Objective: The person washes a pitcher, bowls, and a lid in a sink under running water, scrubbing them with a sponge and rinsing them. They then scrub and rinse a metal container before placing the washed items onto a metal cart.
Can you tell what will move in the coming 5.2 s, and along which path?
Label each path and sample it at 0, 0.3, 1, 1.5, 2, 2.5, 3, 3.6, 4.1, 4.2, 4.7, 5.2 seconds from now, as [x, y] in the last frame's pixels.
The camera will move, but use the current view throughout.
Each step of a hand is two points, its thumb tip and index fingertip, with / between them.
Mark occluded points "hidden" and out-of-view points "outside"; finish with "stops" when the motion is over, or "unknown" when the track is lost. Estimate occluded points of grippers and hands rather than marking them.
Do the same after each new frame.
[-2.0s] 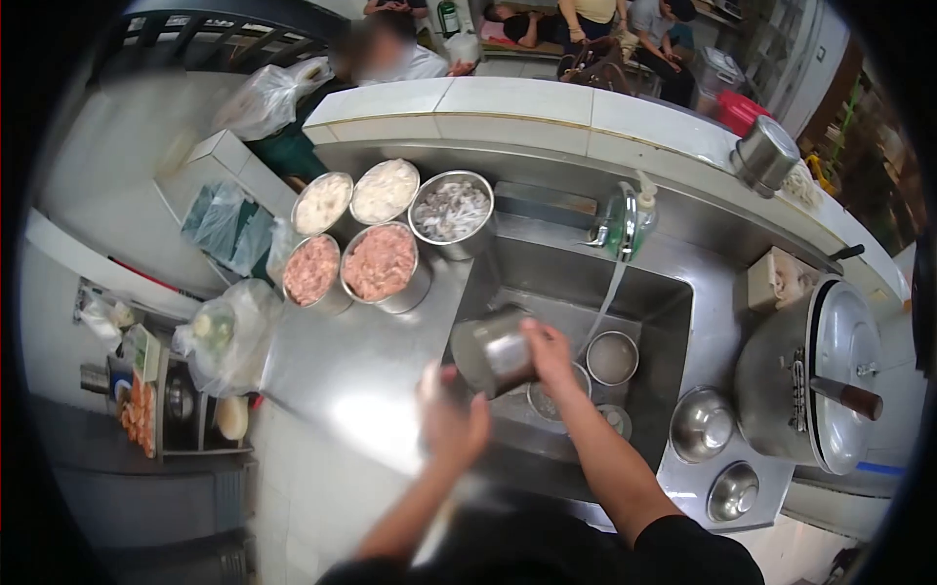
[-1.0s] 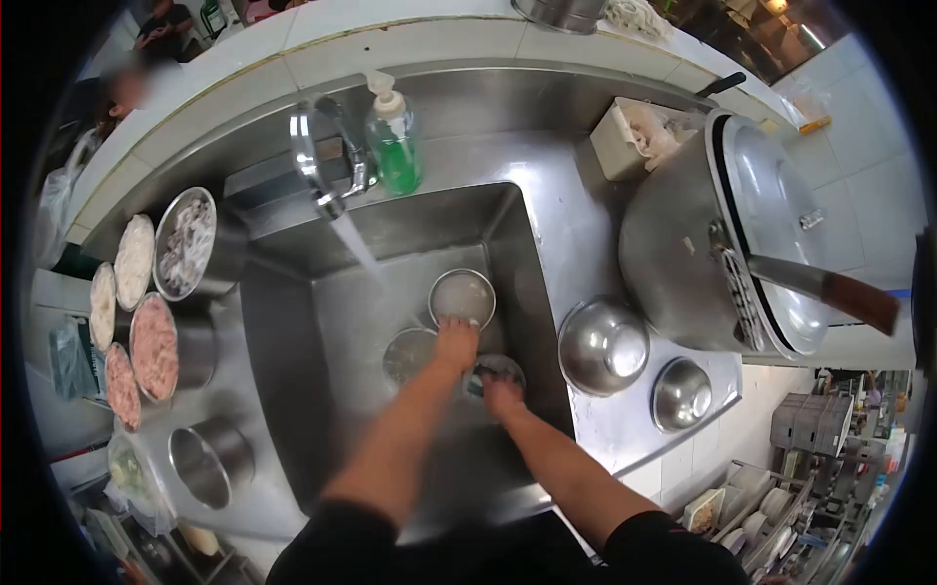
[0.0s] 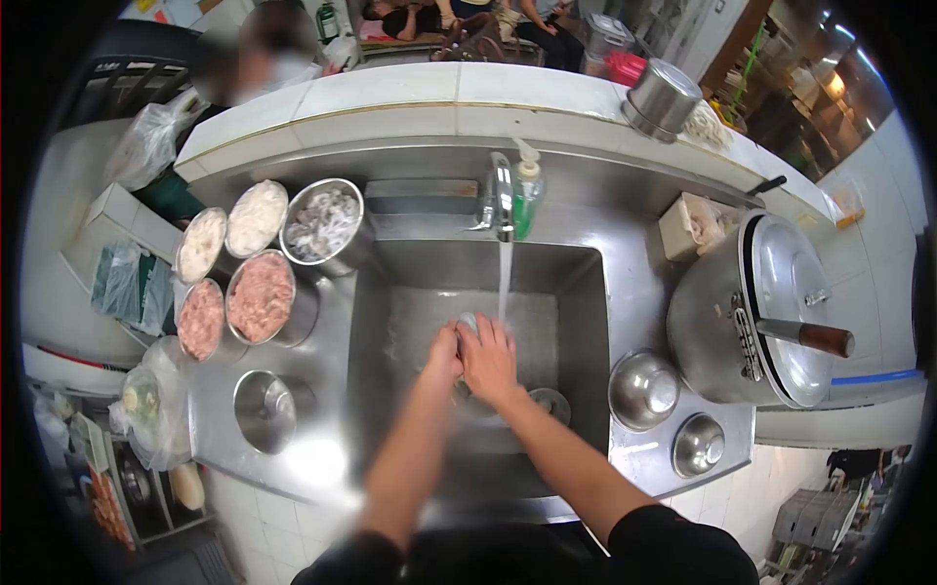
steel cylindrical container: [471, 344] [466, 339] [478, 342] [478, 333] [492, 339] [495, 344] [471, 334] [486, 335] [502, 334] [489, 350] [300, 420] [253, 405]
blue-green sponge: [468, 322] [506, 342] hidden hidden [485, 347] [485, 334] [469, 334] [530, 378] [534, 436] [538, 441] [537, 460] [534, 425]
left hand: [452, 307]/[476, 314] [425, 311]/[433, 323] [422, 333]/[448, 333] [458, 315]/[466, 327] [472, 326]/[437, 321] [471, 340]/[442, 323] [442, 306]/[442, 319] [469, 310]/[450, 303] [458, 313]/[461, 314] [446, 344]/[458, 344] [304, 440]/[222, 422] [290, 421]/[245, 418]
right hand: [462, 347]/[464, 320] [500, 321]/[492, 321] [516, 315]/[499, 320] [470, 326]/[466, 324] [470, 382]/[462, 357] [495, 359]/[496, 344] [476, 362]/[470, 324] [522, 375]/[534, 375] [529, 449]/[538, 434] [533, 453]/[540, 440] [535, 466]/[536, 455] [533, 438]/[539, 421]

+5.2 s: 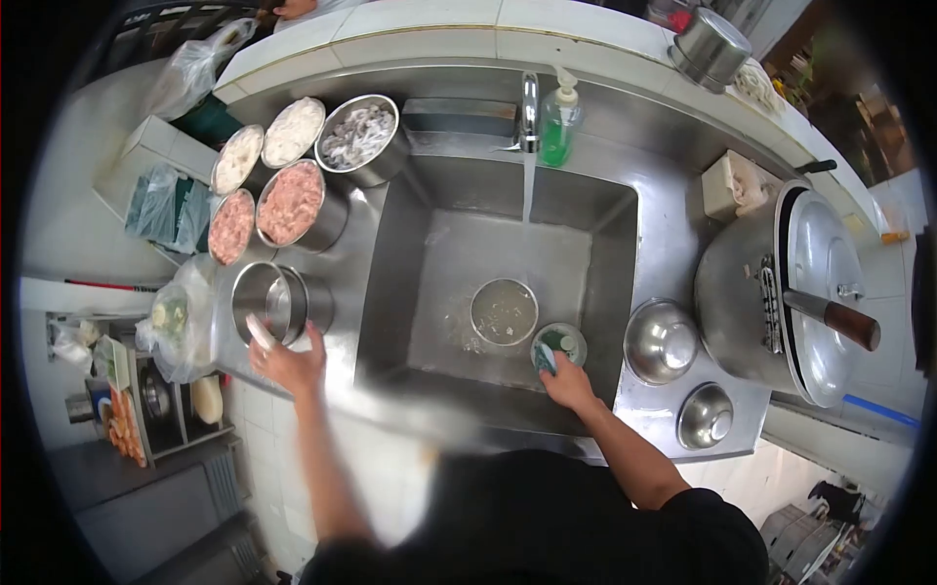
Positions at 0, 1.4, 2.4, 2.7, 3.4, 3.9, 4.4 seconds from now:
larger steel container: [504, 312] [501, 295] [508, 255] [495, 263] [486, 258] [494, 240] [502, 269]
blue-green sponge: [546, 357] [501, 323] [478, 279] [501, 287] [513, 245] [521, 213] hidden
left hand: [302, 319]/[257, 313] [476, 260]/[465, 242] [476, 249]/[455, 246] [468, 255]/[438, 224] [450, 252]/[434, 231] [468, 259]/[459, 225] [483, 251]/[484, 254]
right hand: [542, 370]/[552, 355] [513, 329]/[504, 317] [470, 288]/[472, 264] [511, 304]/[493, 270] [477, 314]/[478, 296] [517, 236]/[513, 222] [484, 306]/[489, 285]

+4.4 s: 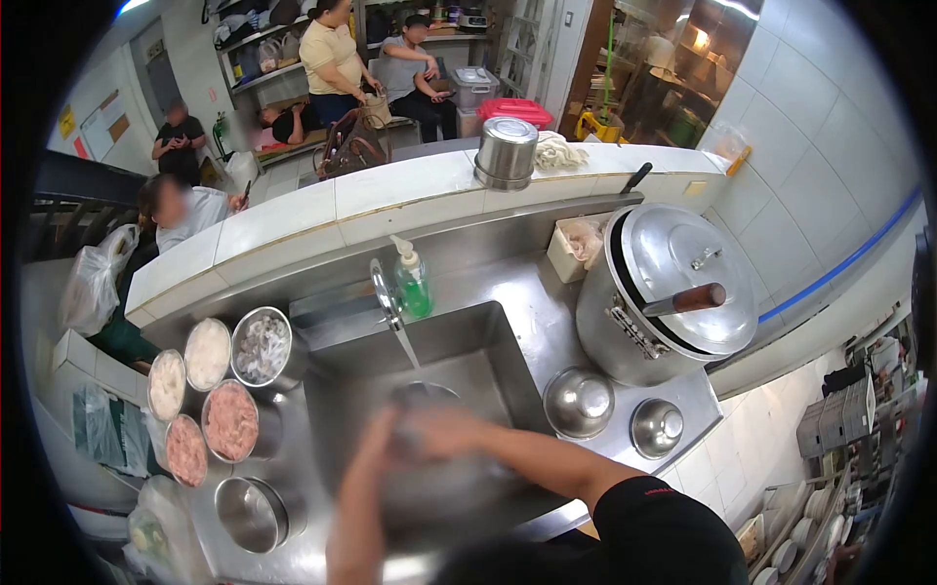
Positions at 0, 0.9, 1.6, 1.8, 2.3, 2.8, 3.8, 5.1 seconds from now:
larger steel container: [422, 417] [436, 415] [420, 388] [416, 395] [428, 398] [410, 459] [249, 514] [285, 538]
blue-green sponge: hidden hidden [454, 359] [437, 379] [504, 455] [504, 455] hidden hidden
left hand: [399, 411]/[402, 412] [388, 386]/[405, 387] [389, 358]/[384, 370] [399, 364]/[392, 377] [432, 391]/[419, 379] [358, 470]/[365, 469] outside outside
right hand: [420, 452]/[416, 435] [418, 418]/[407, 399] [456, 359]/[454, 352] [443, 398]/[445, 370] [484, 384]/[484, 378] [396, 281]/[377, 298] [273, 518]/[266, 507] [316, 559]/[300, 556]

